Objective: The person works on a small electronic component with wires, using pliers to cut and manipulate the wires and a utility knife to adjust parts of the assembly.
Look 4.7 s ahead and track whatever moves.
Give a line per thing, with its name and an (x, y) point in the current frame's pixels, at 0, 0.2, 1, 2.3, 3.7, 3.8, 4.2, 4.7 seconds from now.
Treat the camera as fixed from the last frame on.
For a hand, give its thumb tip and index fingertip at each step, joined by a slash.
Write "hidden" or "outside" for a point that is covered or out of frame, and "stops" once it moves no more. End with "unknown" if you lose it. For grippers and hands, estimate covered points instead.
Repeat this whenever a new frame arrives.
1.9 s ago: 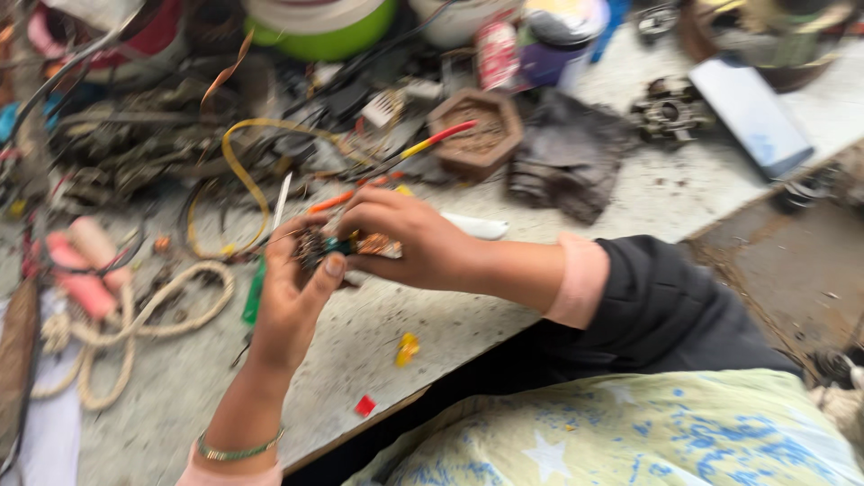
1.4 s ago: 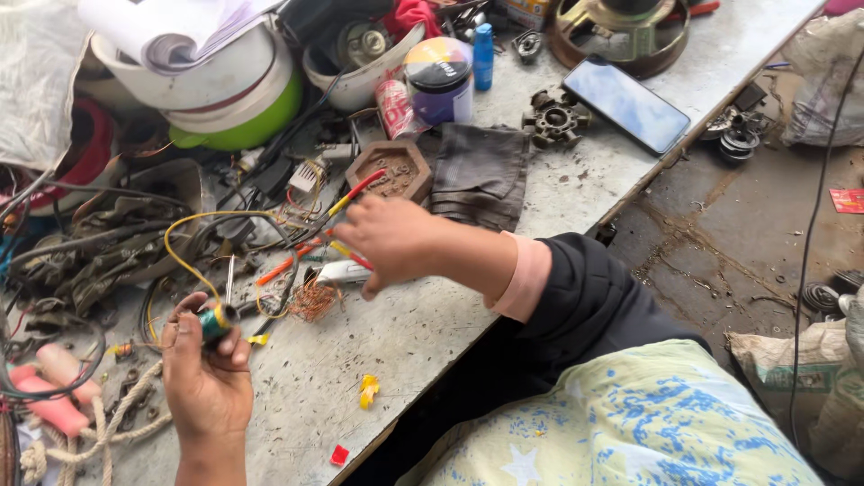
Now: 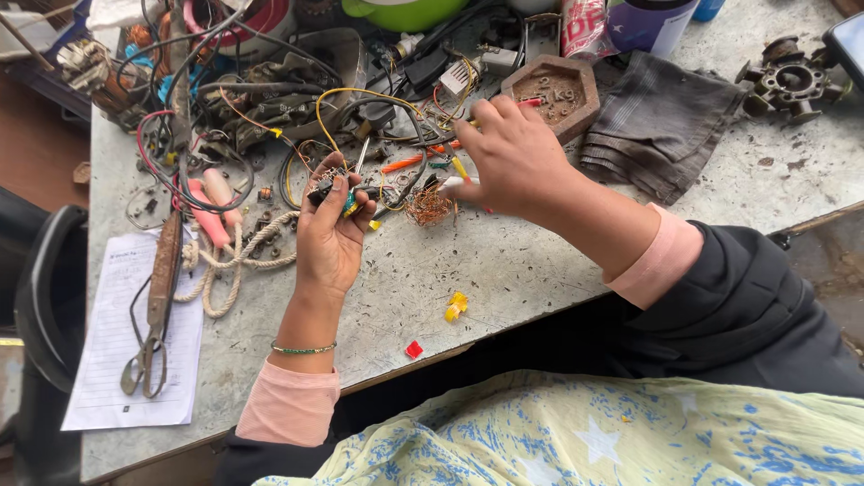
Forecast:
small transformer coil with green and yellow tape: (340, 198) (340, 200) (327, 206) (331, 207) (321, 223) (325, 223) (329, 230) (331, 232)
pliers with red and yellow handles: (445, 144) (450, 147) (474, 159) (399, 197) (392, 231) (395, 232) (409, 234) (397, 236)
tangled ball of copper wire: (429, 205) (449, 210) (495, 250) stops
left hand: (337, 181)/(336, 159) (335, 182)/(333, 160) (314, 181)/(319, 168) (307, 184)/(323, 164) (278, 200)/(320, 188) (286, 199)/(325, 188) (302, 203)/(330, 198) (305, 207)/(336, 201)
right hand: (452, 196)/(467, 128) (473, 210)/(461, 114) (524, 200)/(491, 118) (428, 235)/(407, 177) (424, 264)/(397, 210) (426, 265)/(399, 214) (432, 257)/(413, 222) (426, 265)/(402, 213)

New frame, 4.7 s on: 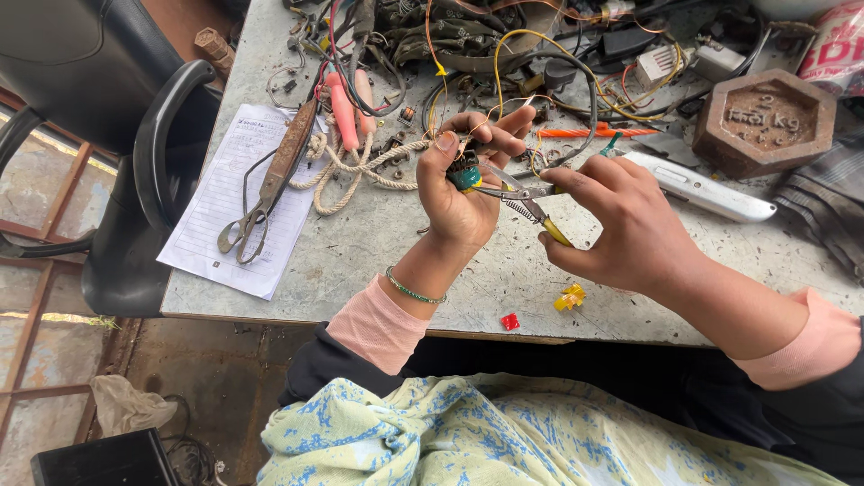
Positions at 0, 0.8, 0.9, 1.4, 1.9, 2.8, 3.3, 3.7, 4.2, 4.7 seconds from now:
small transformer coil with green and yellow tape: (464, 173) (479, 178) (477, 176) (477, 146) (541, 142) (565, 142) (566, 154) (571, 156) (579, 172) (555, 146)
pliers with red and yellow handles: (528, 200) (540, 209) (542, 206) (673, 131) (661, 93) stops
left hand: (448, 136)/(482, 140) (464, 143)/(497, 142) (463, 142)/(496, 143) (456, 106)/(475, 99) (529, 122)/(528, 106) (565, 164)/(559, 115) (570, 177)/(575, 127) (569, 181)/(574, 128) (571, 194)/(580, 146) (547, 157)/(550, 111)
right hand: (549, 242)/(547, 177) (553, 240)/(548, 189) (555, 235)/(546, 187) (648, 132)/(696, 76) (556, 163)/(563, 136) (583, 151)/(598, 136) (590, 150)/(597, 136) (601, 131)/(586, 125) (614, 123)/(609, 122) (603, 137)/(605, 124)

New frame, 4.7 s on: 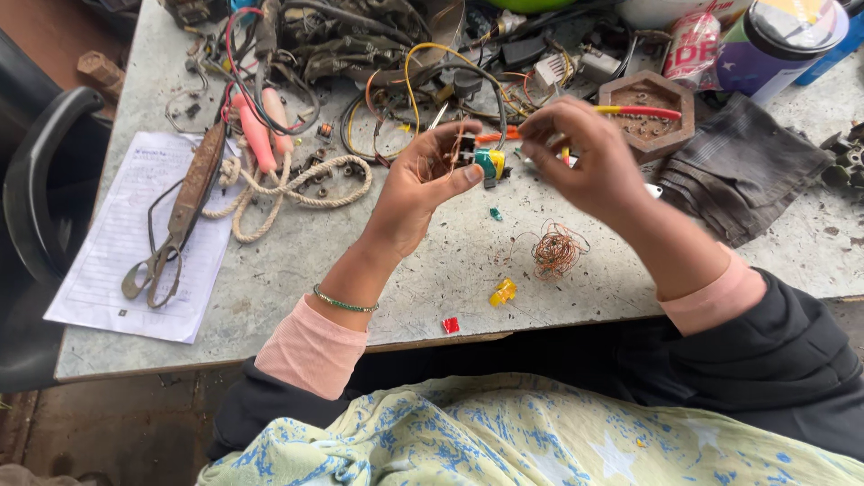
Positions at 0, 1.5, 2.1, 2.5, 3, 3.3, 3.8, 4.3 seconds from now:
small transformer coil with green and yellow tape: (481, 161) (386, 164) (394, 180) (389, 180) (390, 178) (386, 176) (391, 178) (406, 155)
pliers with red and yellow handles: (567, 119) (460, 190) (451, 211) (454, 206) (455, 211) (457, 208) (459, 206) (484, 179)
left hand: (474, 171)/(473, 128) (395, 136)/(386, 129) (367, 138)/(379, 150) (355, 132)/(377, 145) (360, 135)/(378, 146) (346, 127)/(371, 152) (358, 127)/(385, 145) (374, 140)/(389, 125)
right hand: (523, 149)/(523, 138) (485, 257)/(479, 171) (483, 267)/(465, 190) (482, 258)/(468, 191) (483, 259)/(470, 193) (485, 251)/(473, 191) (485, 246)/(472, 188) (494, 233)/(489, 154)

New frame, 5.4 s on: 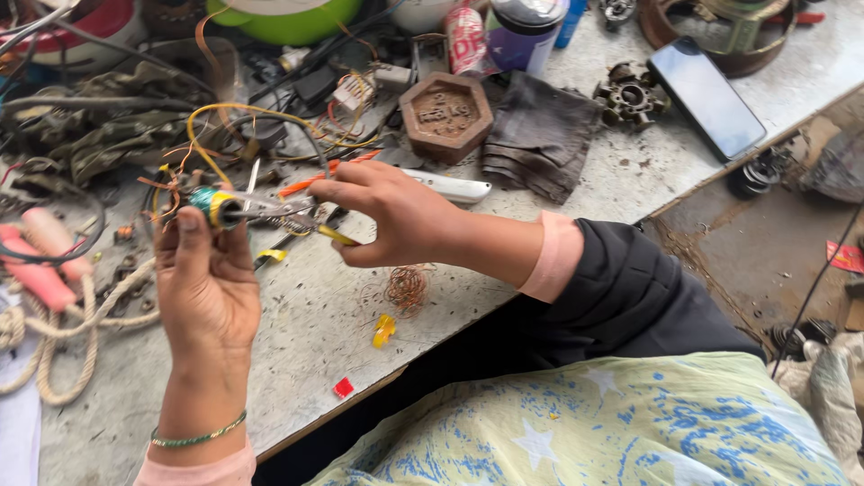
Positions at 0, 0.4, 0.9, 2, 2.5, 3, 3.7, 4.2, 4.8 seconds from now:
small transformer coil with green and yellow tape: (209, 205) (212, 203) (224, 206) (218, 211) (234, 216) (241, 228) (238, 224) (246, 217) (236, 218)
pliers with red and yellow handles: (297, 213) (301, 207) (307, 219) (318, 225) (320, 225) (330, 233) (328, 235) (325, 228) (324, 220)
left hand: (189, 218)/(184, 204) (202, 218)/(174, 197) (215, 213)/(190, 178) (199, 222)/(186, 193) (217, 222)/(205, 193) (224, 226)/(225, 201) (216, 223)/(219, 196) (239, 234)/(207, 199) (237, 241)/(190, 206)
right hand: (346, 250)/(307, 185) (352, 242)/(314, 181) (353, 251)/(322, 192) (360, 265)/(336, 204) (361, 263)/(331, 203) (364, 256)/(341, 217) (359, 258)/(338, 221) (357, 258)/(337, 202) (352, 246)/(337, 200)

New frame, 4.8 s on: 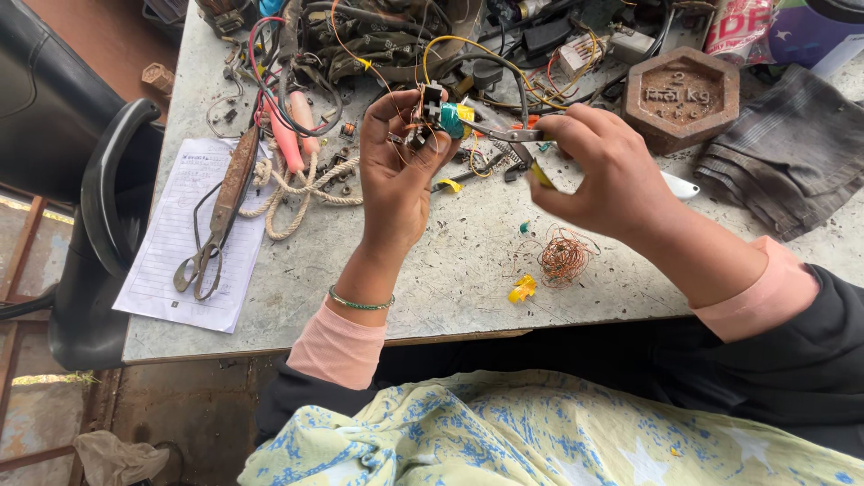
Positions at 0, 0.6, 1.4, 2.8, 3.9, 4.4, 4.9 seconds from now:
small transformer coil with green and yellow tape: (447, 117) (474, 152) (464, 147) (472, 159) (465, 146) (479, 150) (494, 172)
pliers with red and yellow handles: (520, 143) (521, 184) (525, 170) (525, 187) (540, 167) (566, 146) (577, 124)
left hand: (441, 139)/(415, 96) (468, 174)/(454, 128) (447, 141)/(454, 104) (460, 151)/(472, 131) (452, 150)/(448, 103) (473, 172)/(465, 111) (492, 195)/(495, 143)
right hand: (536, 178)/(541, 126) (532, 222)/(538, 176) (535, 210)/(541, 157) (534, 226)/(539, 182) (552, 209)/(550, 160) (540, 160)/(539, 130) (527, 177)/(526, 164)

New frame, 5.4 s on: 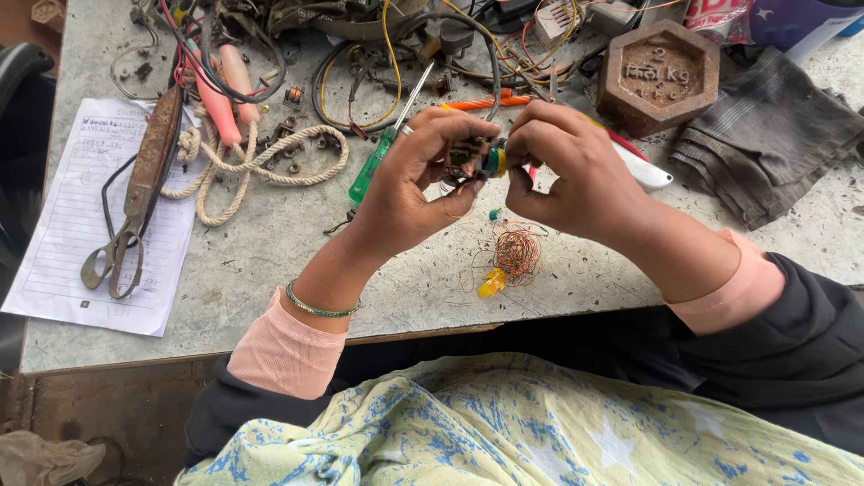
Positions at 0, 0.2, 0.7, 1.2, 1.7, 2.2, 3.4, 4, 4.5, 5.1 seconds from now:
small transformer coil with green and yellow tape: (483, 159) (478, 155) (480, 157) (478, 166) (476, 173) (480, 175) (490, 139) (469, 145) (478, 154) (483, 150)
left hand: (483, 187)/(491, 134) (476, 182)/(481, 128) (473, 189)/(482, 134) (478, 190)/(487, 144) (481, 194)/(493, 147) (481, 201)/(498, 147) (492, 167)/(495, 114) (467, 171)/(460, 114) (482, 183)/(486, 131) (485, 183)/(487, 129)
right hand: (512, 176)/(516, 155) (513, 166)/(519, 141) (502, 182)/(511, 159) (515, 160)/(518, 142) (511, 163)/(516, 147) (507, 177)/(516, 152) (517, 152)/(524, 128) (513, 136)/(518, 121) (508, 153)/(514, 135) (518, 160)/(520, 135)

